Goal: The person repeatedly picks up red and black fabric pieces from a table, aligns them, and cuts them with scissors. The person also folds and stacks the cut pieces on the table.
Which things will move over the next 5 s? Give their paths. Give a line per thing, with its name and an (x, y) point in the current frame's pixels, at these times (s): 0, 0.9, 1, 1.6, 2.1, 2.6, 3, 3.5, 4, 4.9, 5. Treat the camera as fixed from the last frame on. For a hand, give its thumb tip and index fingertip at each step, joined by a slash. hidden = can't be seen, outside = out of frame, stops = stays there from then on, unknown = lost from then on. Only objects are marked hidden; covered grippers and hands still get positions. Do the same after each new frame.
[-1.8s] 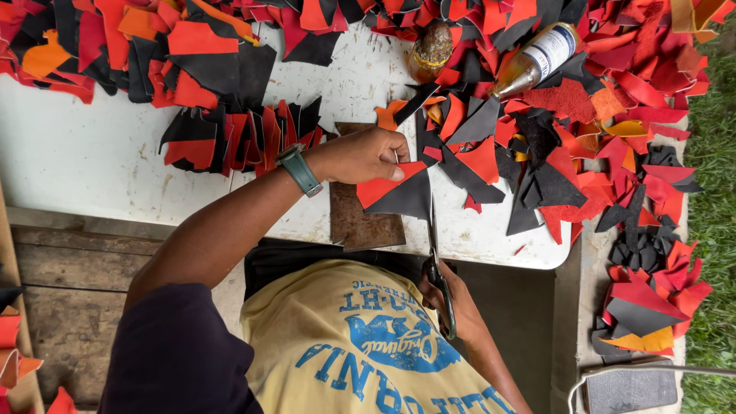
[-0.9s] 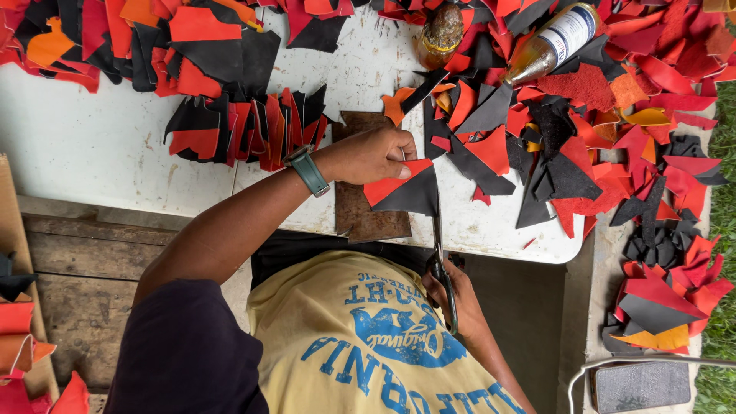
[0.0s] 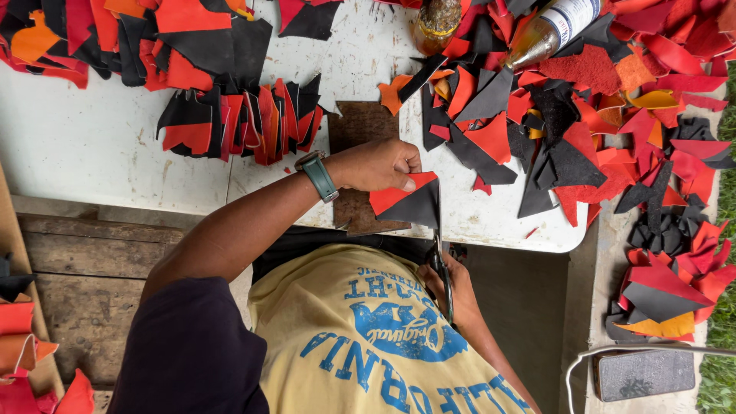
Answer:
metal scissors with black handles: (439, 247) (443, 249) (465, 241) (535, 169) stops
red and black joined leather patch: (408, 199) (409, 212) (393, 196) (355, 160) stops
left hand: (411, 190)/(409, 179) (412, 204)/(413, 194) (395, 186)/(397, 178) (348, 125)/(347, 117) (332, 115)/(328, 75) (310, 165)/(290, 97) (321, 152)/(308, 85) (322, 151)/(314, 85) (329, 135)/(325, 64) (365, 160)/(364, 98) (367, 161)/(366, 99)
right hand: (424, 268)/(430, 276) (426, 266)/(428, 277) (448, 265)/(446, 268) (525, 199)/(560, 173) (437, 195)/(428, 177) (369, 211)/(370, 181) (385, 201)/(382, 176) (468, 160)/(477, 144) (493, 108)/(489, 88) (664, 96)/(712, 74) (682, 49)/(728, 12)

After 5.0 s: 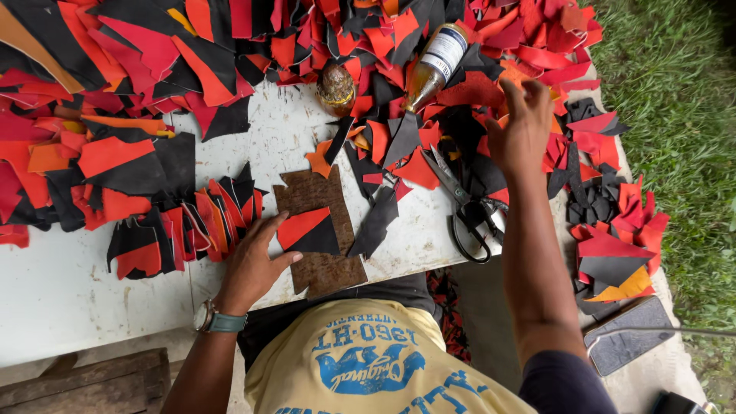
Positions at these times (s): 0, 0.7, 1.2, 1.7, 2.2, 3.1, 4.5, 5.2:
red and black joined leather patch: (309, 232) (309, 232) (330, 228) (328, 230) (321, 230) (314, 235) (314, 239) (294, 231)
angular red leather scrap: hidden (488, 143) (404, 204) (331, 225) (314, 221) (305, 229) (312, 245) (299, 231)
long pointed black leather scrap: (375, 223) (400, 207) (385, 208) stops
left hand: (299, 256)/(284, 211) (402, 256)/(402, 223) (325, 240)/(321, 225) (301, 250)/(301, 222) (285, 246)/(278, 201) (272, 261)/(272, 218) (292, 256)/(282, 227) (252, 263)/(275, 242)
right hand: (488, 117)/(503, 92) (498, 130)/(497, 125) (415, 192)/(410, 184) (338, 218)/(343, 207) (326, 218)/(329, 208) (316, 225)/(319, 216) (341, 246)/(348, 226) (321, 296)/(293, 254)

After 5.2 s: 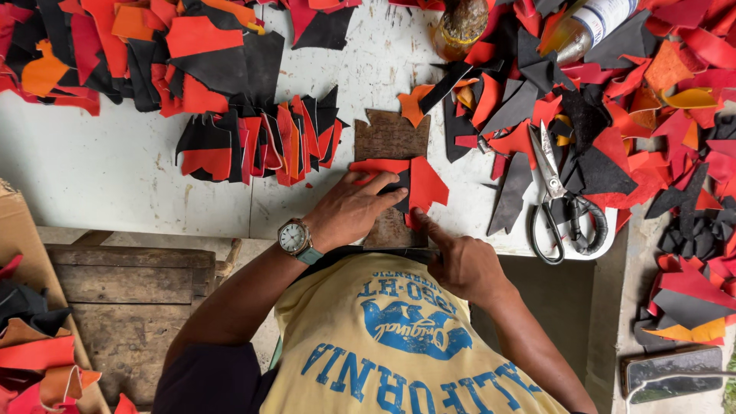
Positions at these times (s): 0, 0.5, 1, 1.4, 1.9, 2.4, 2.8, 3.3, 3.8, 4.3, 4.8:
angular red leather scrap: (425, 186) (430, 192) (435, 201) (481, 196) (424, 82) (404, 51) stops
orange leather scrap: (414, 103) (414, 103) (414, 103) (414, 108) (420, 106) (431, 102) (427, 105) (450, 86) (464, 72) (464, 113) (463, 154)
short black leather strip: (443, 86) (443, 86) (443, 86) (442, 94) (464, 89) (464, 89) (458, 75) (485, 58) (470, 63) (458, 68) (446, 72)
small crusty glue jar: (460, 28) (460, 28) (460, 28) (460, 28) (460, 28) (440, 11) (438, 18) stops
left hand: (373, 208)/(402, 192) (380, 212)/(409, 193) (377, 219)/(411, 201) (442, 143)/(438, 111) (428, 72)/(420, 65) (390, 67)/(389, 49) (440, 92)/(431, 66) (452, 81)/(462, 65) (459, 85)/(458, 70) (466, 114)/(465, 108) (426, 148)/(429, 124)
right hand: (437, 260)/(419, 210) (453, 270)/(433, 216) (454, 216)/(465, 194) (503, 201)/(509, 195) (520, 99)/(558, 69) (460, 29)/outside (486, 88)/(494, 51) (517, 81)/(523, 58) (498, 83)/(505, 77) (482, 124)/(499, 104) (471, 166)/(478, 148)

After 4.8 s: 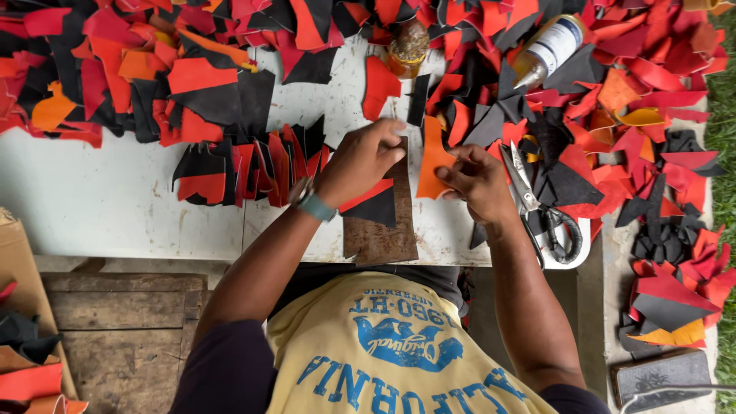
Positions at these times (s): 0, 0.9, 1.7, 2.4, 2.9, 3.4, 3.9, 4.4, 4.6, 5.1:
red and black joined leather patch: (373, 202) (377, 193) (368, 187) (377, 191) (369, 184) (372, 184) (370, 177) (376, 178) (371, 176) (376, 172)
orange leather scrap: (434, 161) (401, 182) (398, 172) (397, 176) (396, 171) (396, 173) (400, 170) stops
left hand: (398, 155)/(399, 134) (377, 203)/(383, 190) (376, 210)/(389, 182) (368, 206)/(382, 191) (377, 211)/(387, 185) (363, 212)/(385, 184) (377, 202)/(395, 174) (366, 204)/(387, 180) (362, 208)/(390, 183) (372, 190)/(383, 169)
right hand: (441, 171)/(447, 156) (416, 191)/(419, 176) (407, 210)/(405, 188) (399, 221)/(401, 191) (405, 219)/(400, 192) (402, 217)/(402, 197) (412, 216)/(412, 197) (412, 212)/(409, 194) (407, 213)/(410, 193) (408, 199)/(422, 164)

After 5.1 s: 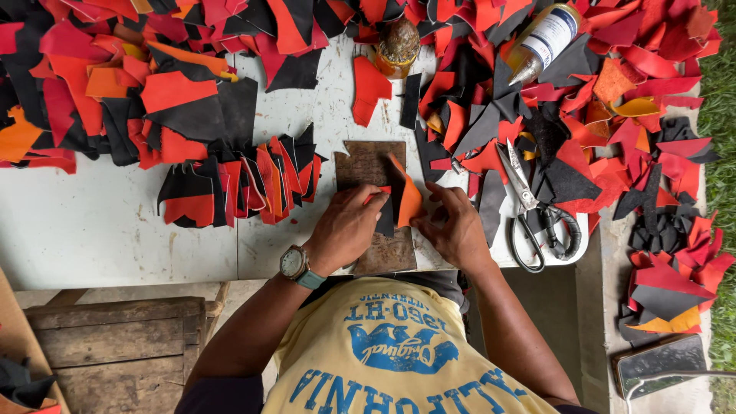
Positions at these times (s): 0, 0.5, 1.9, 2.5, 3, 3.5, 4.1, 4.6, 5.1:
orange leather scrap: (408, 195) (428, 217) (376, 90) stops
yellow leather scrap: hidden hidden (506, 89) (485, 108) (468, 99) (468, 99) (452, 104) (443, 130) (361, 104)
small jagged black leather scrap: hidden hidden (521, 86) (427, 72) (427, 110) (412, 108) stops
left hand: (376, 217)/(386, 194) (420, 196)/(418, 184) (480, 116)/(470, 72) (432, 87)/(431, 89) (444, 118)/(432, 87) (397, 119)/(393, 106) (441, 135)/(418, 94) (429, 133)/(431, 124) (354, 101)/(347, 85)
right hand: (413, 224)/(425, 186) (424, 232)/(431, 190) (543, 103)/(542, 99) (491, 126)/(492, 105) (514, 113)/(488, 127) (504, 104)/(513, 88) (485, 89)/(484, 73) (475, 141)/(471, 117) (512, 161)/(519, 145)

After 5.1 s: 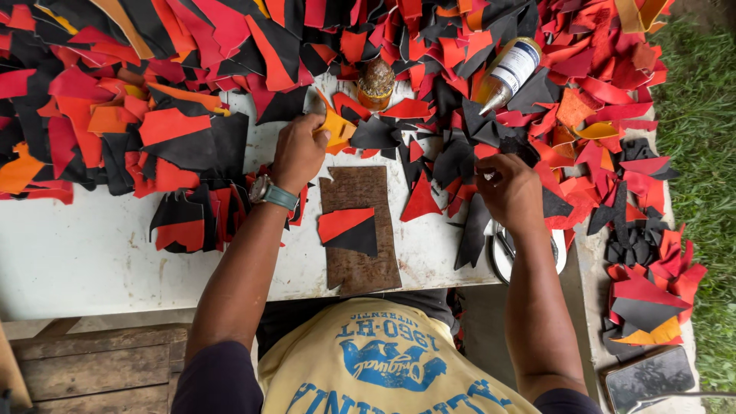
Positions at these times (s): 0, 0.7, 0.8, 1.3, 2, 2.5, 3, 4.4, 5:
wavy dark grey leather strip: hidden (461, 134) (450, 133) (431, 171) (455, 157) (352, 130) (339, 105) (329, 119) (329, 119)
crimson leather strip: hidden hidden hidden hidden hidden hidden hidden (408, 160) (394, 195)
left hand: (328, 127)/(321, 113) (401, 154)/(391, 130) (434, 168)/(419, 130) (390, 167)/(381, 132) (407, 152)/(397, 128) (335, 126)/(327, 113) (334, 130)/(327, 117) (401, 143)/(399, 126) (385, 161)/(389, 154)
right hand: (475, 177)/(480, 162) (455, 128)/(460, 128) (441, 131)/(448, 133) (462, 175)/(458, 150) (506, 168)/(511, 154) (519, 125)/(523, 121) (429, 121)/(434, 90) (430, 181)/(432, 174) (410, 223)/(407, 202)

